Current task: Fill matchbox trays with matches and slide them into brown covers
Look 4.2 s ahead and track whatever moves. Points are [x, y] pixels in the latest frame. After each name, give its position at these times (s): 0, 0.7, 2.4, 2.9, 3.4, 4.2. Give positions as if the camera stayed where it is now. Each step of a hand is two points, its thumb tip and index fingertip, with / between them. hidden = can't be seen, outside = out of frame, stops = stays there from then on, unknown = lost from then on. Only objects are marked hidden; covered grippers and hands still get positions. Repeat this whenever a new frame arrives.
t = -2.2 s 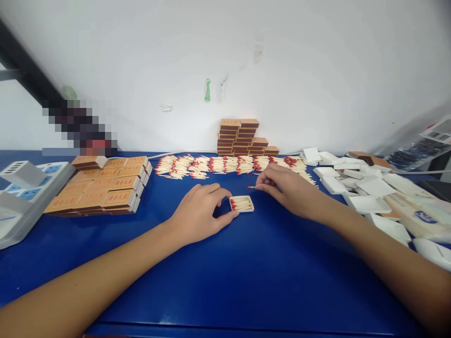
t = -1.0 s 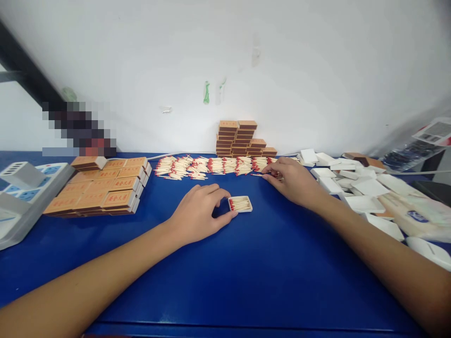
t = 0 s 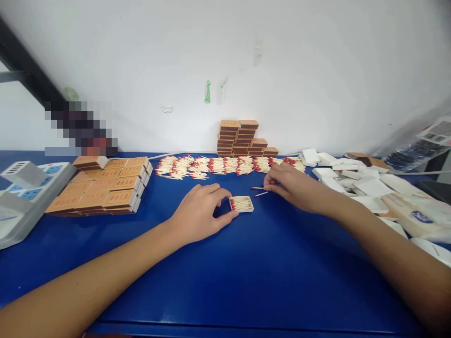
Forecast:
red-tipped matches: hidden hidden hidden [281, 181] [281, 181] [240, 206]
right hand: [264, 184]/[271, 191] [257, 191]/[264, 196] [289, 179]/[289, 184] [283, 179]/[286, 181] [281, 179]/[286, 185] [246, 206]/[247, 212]

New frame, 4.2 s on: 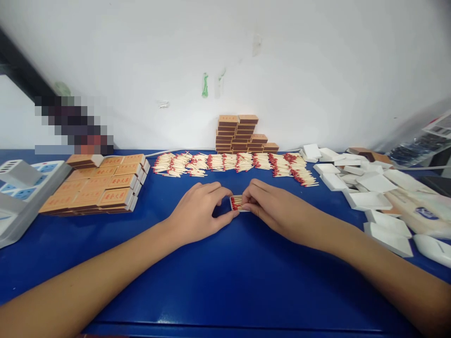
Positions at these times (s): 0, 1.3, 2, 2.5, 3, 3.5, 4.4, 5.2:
white matchbox tray: [240, 203] [244, 208] [244, 208] [246, 210] [246, 210] [247, 211] [239, 193] [234, 184]
brown matchbox cover: [271, 146] [271, 146] [271, 146] [271, 146] [271, 146] [271, 146] [282, 136] [254, 177]
left hand: [237, 211]/[232, 201] [238, 217]/[235, 205] [239, 218]/[234, 208] [239, 218]/[235, 206] [239, 218]/[235, 207] [238, 218]/[235, 205] [233, 203]/[228, 194] [231, 195]/[226, 185]
right hand: [245, 204]/[246, 210] [247, 195]/[253, 196] [237, 207]/[244, 208] [242, 200]/[246, 204] [239, 203]/[246, 206] [257, 168]/[260, 174] [283, 134]/[293, 147] [259, 169]/[257, 177]

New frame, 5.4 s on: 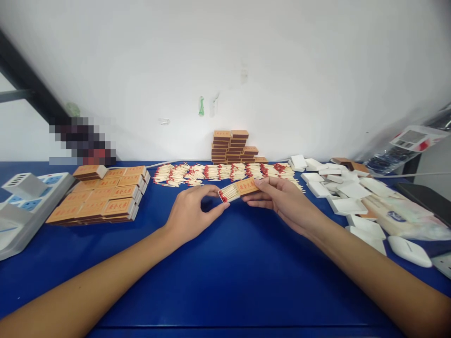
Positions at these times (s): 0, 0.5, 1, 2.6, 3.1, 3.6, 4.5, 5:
brown matchbox cover: [247, 187] [242, 194] [236, 207] [113, 171] stops
left hand: [227, 204]/[223, 195] [231, 210]/[226, 194] [239, 223]/[229, 206] [116, 176]/[109, 167] [109, 178]/[107, 158] [137, 158]/[126, 158] [214, 183]/[211, 185] [224, 206]/[223, 207]
right hand: [251, 180]/[248, 186] [248, 183]/[239, 181] [242, 201]/[230, 191] [252, 190]/[260, 208] [252, 190]/[260, 207] [253, 190]/[259, 205] [304, 169]/[307, 173] [307, 188]/[320, 189]

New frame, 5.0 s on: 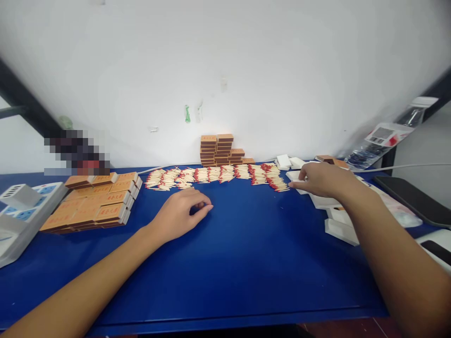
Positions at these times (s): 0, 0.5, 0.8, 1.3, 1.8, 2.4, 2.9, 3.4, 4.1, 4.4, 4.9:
white matchbox tray: [296, 177] [266, 193] [230, 212] [231, 215] [226, 215] stops
red-tipped matches: hidden hidden hidden [283, 192] [282, 196] [250, 198] [233, 216] hidden hidden hidden hidden
red-tipped matches: hidden hidden hidden hidden hidden hidden [279, 193] [275, 194] [272, 195] [271, 197] [259, 198]
left hand: [210, 206]/[210, 208] [212, 211]/[213, 212] [224, 231]/[223, 204] [228, 228]/[227, 211] [228, 227]/[227, 214] [227, 227]/[226, 215] stops

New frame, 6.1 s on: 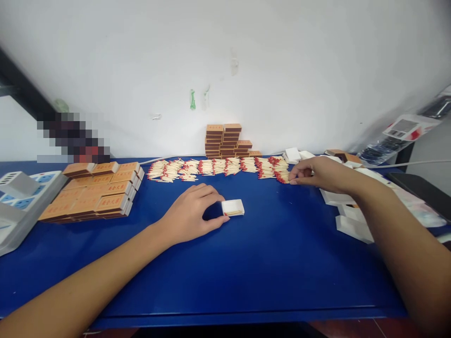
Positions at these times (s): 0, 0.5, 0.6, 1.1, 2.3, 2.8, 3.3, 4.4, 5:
red-tipped matches: hidden hidden hidden hidden [286, 183] [282, 184] [240, 207] hidden hidden
right hand: [291, 182]/[294, 184] [292, 186]/[296, 189] [293, 187]/[296, 189] [285, 187]/[291, 190] [287, 185]/[292, 185] [280, 187]/[287, 188] [245, 206]/[247, 209] [254, 196]/[253, 200] [278, 187]/[286, 189]

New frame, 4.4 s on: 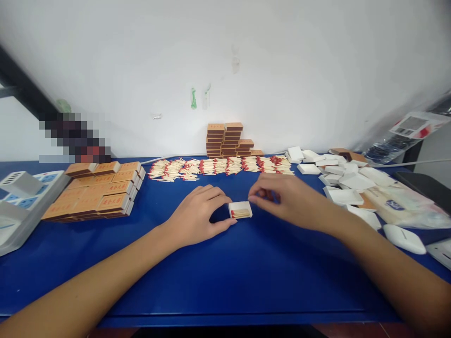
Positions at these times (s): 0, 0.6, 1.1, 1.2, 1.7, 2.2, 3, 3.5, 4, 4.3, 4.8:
red-tipped matches: hidden [280, 185] [285, 183] [285, 183] [284, 182] [253, 194] hidden hidden hidden hidden hidden
right hand: [255, 196]/[254, 200] [279, 186]/[287, 189] [284, 183]/[291, 184] [282, 182]/[291, 184] [282, 181]/[289, 183] [254, 193]/[258, 197] [289, 177]/[292, 179] [282, 178]/[288, 178] [281, 179]/[289, 181] stops

